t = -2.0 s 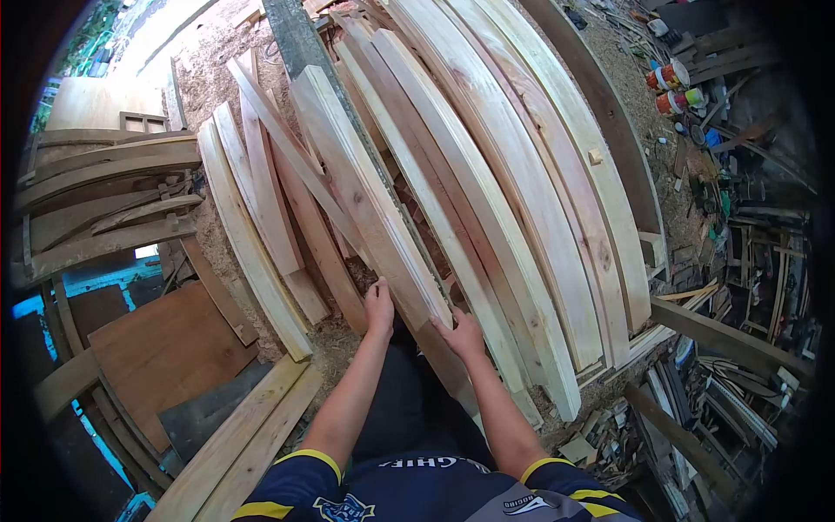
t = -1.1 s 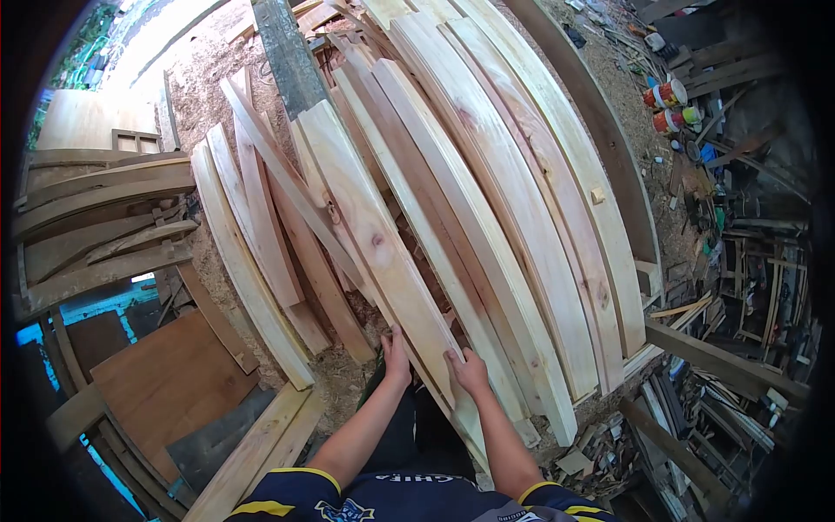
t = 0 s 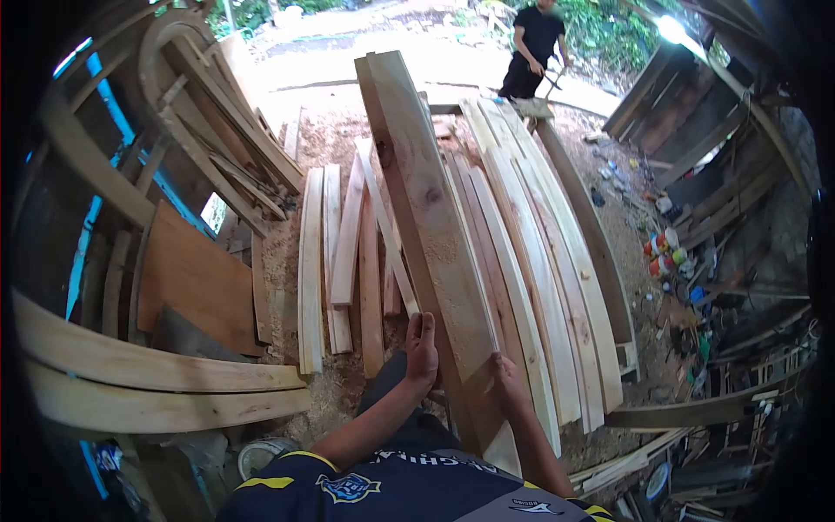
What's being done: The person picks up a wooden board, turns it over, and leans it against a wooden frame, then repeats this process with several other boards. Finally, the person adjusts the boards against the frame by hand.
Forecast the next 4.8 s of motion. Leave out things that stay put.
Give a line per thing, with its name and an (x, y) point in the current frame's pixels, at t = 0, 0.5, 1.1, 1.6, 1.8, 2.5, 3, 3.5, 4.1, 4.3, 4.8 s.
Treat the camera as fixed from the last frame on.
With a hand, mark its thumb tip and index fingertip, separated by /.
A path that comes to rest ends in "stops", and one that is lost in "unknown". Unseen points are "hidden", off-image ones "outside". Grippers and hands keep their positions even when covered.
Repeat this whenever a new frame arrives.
thick pale wooden board with a rebated edge: (444, 268) (338, 251) (197, 162) (165, 154) (163, 172) (173, 222) (193, 237) (199, 257) (160, 227) (149, 225) (120, 210)
left hand: (427, 317)/(436, 324) (322, 331)/(339, 346) (180, 255)/(195, 259) (143, 211)/(152, 218) (137, 209)/(146, 215) (171, 274)/(170, 276) (197, 284)/(193, 285) (213, 297)/(206, 298) (207, 293)/(200, 294) (195, 290)/(188, 289) (113, 221)/(104, 224)
right hand: (494, 353)/(485, 373) (445, 363)/(432, 377) (286, 280)/(289, 283) (211, 223)/(224, 223) (203, 217)/(214, 224) (212, 263)/(218, 262) (230, 273)/(229, 274) (237, 280)/(234, 286) (155, 184)/(149, 188) (141, 181)/(141, 194) (141, 192)/(141, 205)

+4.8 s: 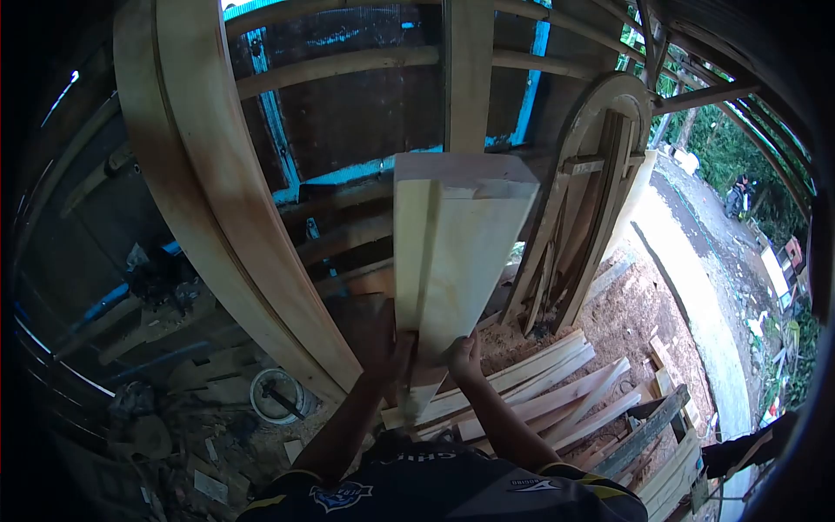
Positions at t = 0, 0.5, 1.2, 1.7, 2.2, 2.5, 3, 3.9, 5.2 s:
thick pale wooden board with a rebated edge: (434, 311) (472, 314) (414, 290) (417, 281) (429, 266) (414, 268) (384, 290) (358, 276) (451, 336)
left hand: (414, 332)/(407, 303) (437, 335)/(426, 302) (390, 289)/(384, 279) (392, 291)/(388, 275) (407, 269)/(398, 243) (396, 285)/(388, 264) (364, 299)/(355, 281) (333, 249)/(332, 248) (433, 346)/(419, 333)
right hand: (466, 339)/(457, 310) (499, 343)/(486, 319) (438, 298)/(443, 285) (445, 289)/(435, 273) (458, 263)/(441, 248) (445, 277)/(430, 260) (408, 295)/(404, 279) (362, 246)/(361, 244) (443, 345)/(436, 331)

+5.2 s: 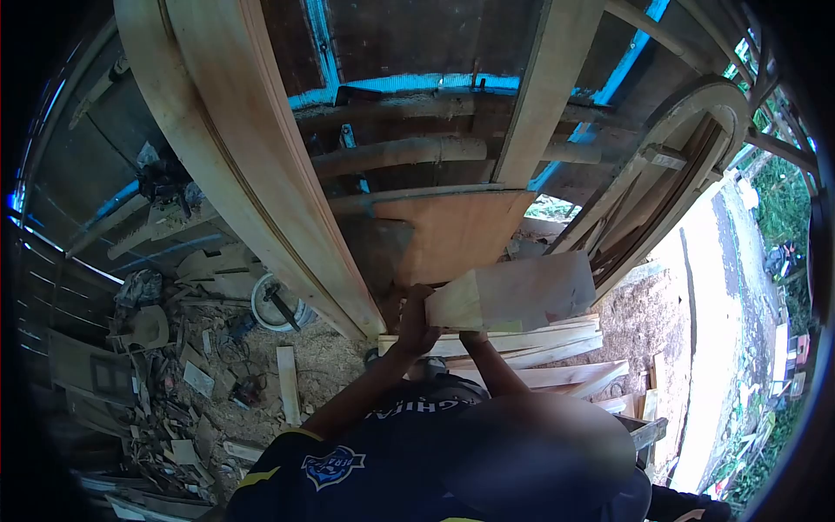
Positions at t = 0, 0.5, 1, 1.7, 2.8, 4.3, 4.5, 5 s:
thick pale wooden board with a rebated edge: (470, 307) (497, 325) (445, 286) (432, 255) (407, 281) (629, 219) (646, 214) (650, 204)
left hand: (446, 319)/(434, 296) (482, 336)/(462, 309) (423, 302)/(415, 270) (407, 261)/(404, 240) (400, 287)/(399, 274) (625, 225)/(607, 204) (645, 219)/(629, 204) (652, 208)/(634, 195)
right hand: (459, 311)/(455, 290) (486, 321)/(476, 307) (456, 305)/(450, 284) (443, 269)/(438, 236) (442, 302)/(438, 273) (654, 232)/(626, 214) (670, 225)/(642, 209) (670, 214)/(645, 196)

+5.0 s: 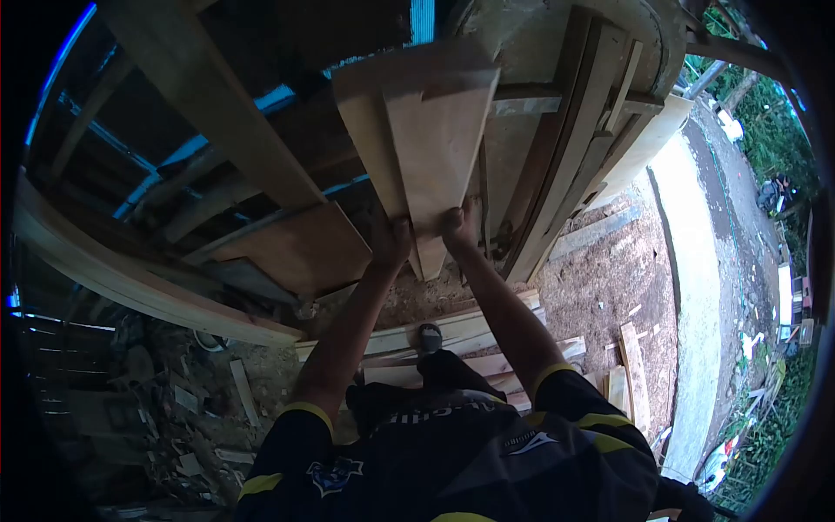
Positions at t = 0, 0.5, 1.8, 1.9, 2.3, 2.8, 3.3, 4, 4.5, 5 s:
thick pale wooden board with a rebated edge: (424, 202) (411, 213) (544, 216) (551, 215) (543, 218) (535, 218) (544, 238) (542, 218) (557, 214) (542, 193)
left hand: (402, 216)/(400, 194) (394, 221)/(391, 217) (531, 222)/(520, 202) (539, 227)/(528, 205) (538, 222)/(528, 201) (526, 222)/(520, 200) (536, 260)/(523, 226) (533, 218)/(530, 215) (546, 190)/(539, 193) (529, 165)/(522, 167)
right hand: (455, 214)/(441, 182) (442, 217)/(429, 188) (571, 224)/(554, 203) (579, 230)/(558, 203) (566, 226)/(549, 206) (556, 219)/(545, 202) (564, 255)/(555, 233) (584, 226)/(581, 217) (624, 210)/(621, 200) (620, 211)/(614, 208)

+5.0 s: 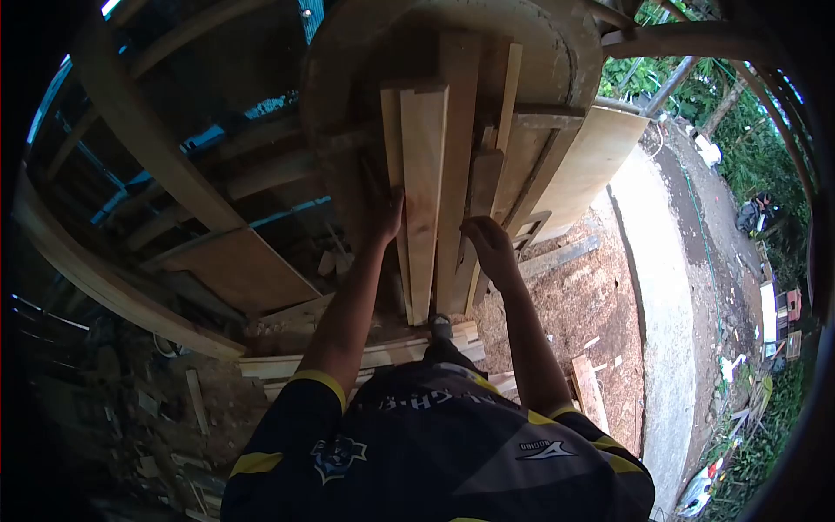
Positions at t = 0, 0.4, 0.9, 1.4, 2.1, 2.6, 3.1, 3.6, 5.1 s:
thick pale wooden board with a rebated edge: (419, 219) (404, 219) (399, 219) (411, 252) (419, 252) (423, 238) (398, 230) (399, 220) (403, 225)
left hand: (399, 192)/(401, 195) (392, 183)/(394, 185) (385, 185)/(388, 184) (405, 234)/(389, 223) (421, 240)/(411, 230) (426, 222)/(416, 211) (390, 194)/(390, 192) (395, 178)/(398, 180) (390, 178)/(397, 179)
right hand: (470, 230)/(466, 228) (476, 177)/(472, 176) (430, 114)/(437, 87) (456, 176)/(460, 153) (478, 178)/(467, 153) (474, 153)/(501, 113) (486, 146)/(486, 117) (500, 167)/(501, 151) (439, 163)/(471, 119)

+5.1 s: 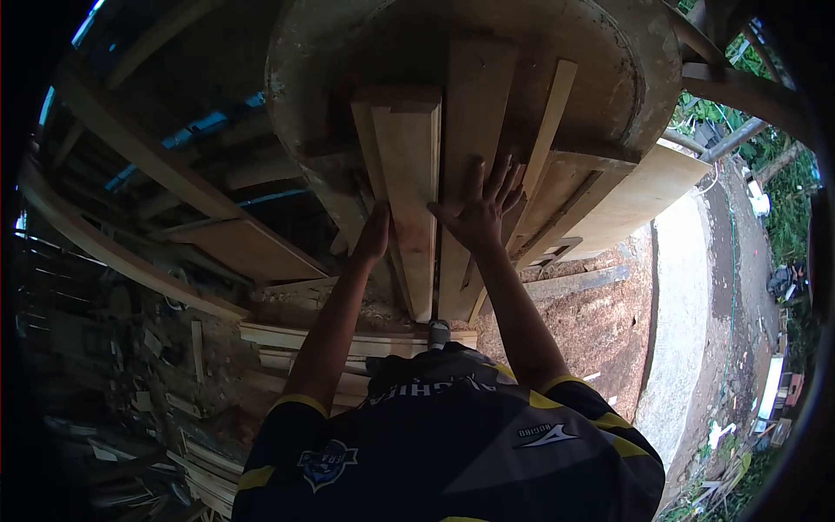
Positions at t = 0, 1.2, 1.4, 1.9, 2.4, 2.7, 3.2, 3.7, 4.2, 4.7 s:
left hand: (379, 204)/(394, 201) (384, 201)/(396, 196) (381, 199)/(395, 195) (394, 210)/(389, 196) (399, 221)/(386, 198) (400, 225)/(387, 204) (337, 361)/(338, 354) (273, 445)/(284, 444) (253, 511)/(257, 509) outside/(287, 520)
right hand: (430, 207)/(479, 156) (434, 229)/(491, 183) (422, 231)/(486, 180) (422, 226)/(484, 181) (432, 229)/(483, 183) (442, 230)/(477, 188) (412, 282)/(420, 247) (280, 393)/(271, 383) (243, 454)/(237, 448) (225, 471)/(222, 468)

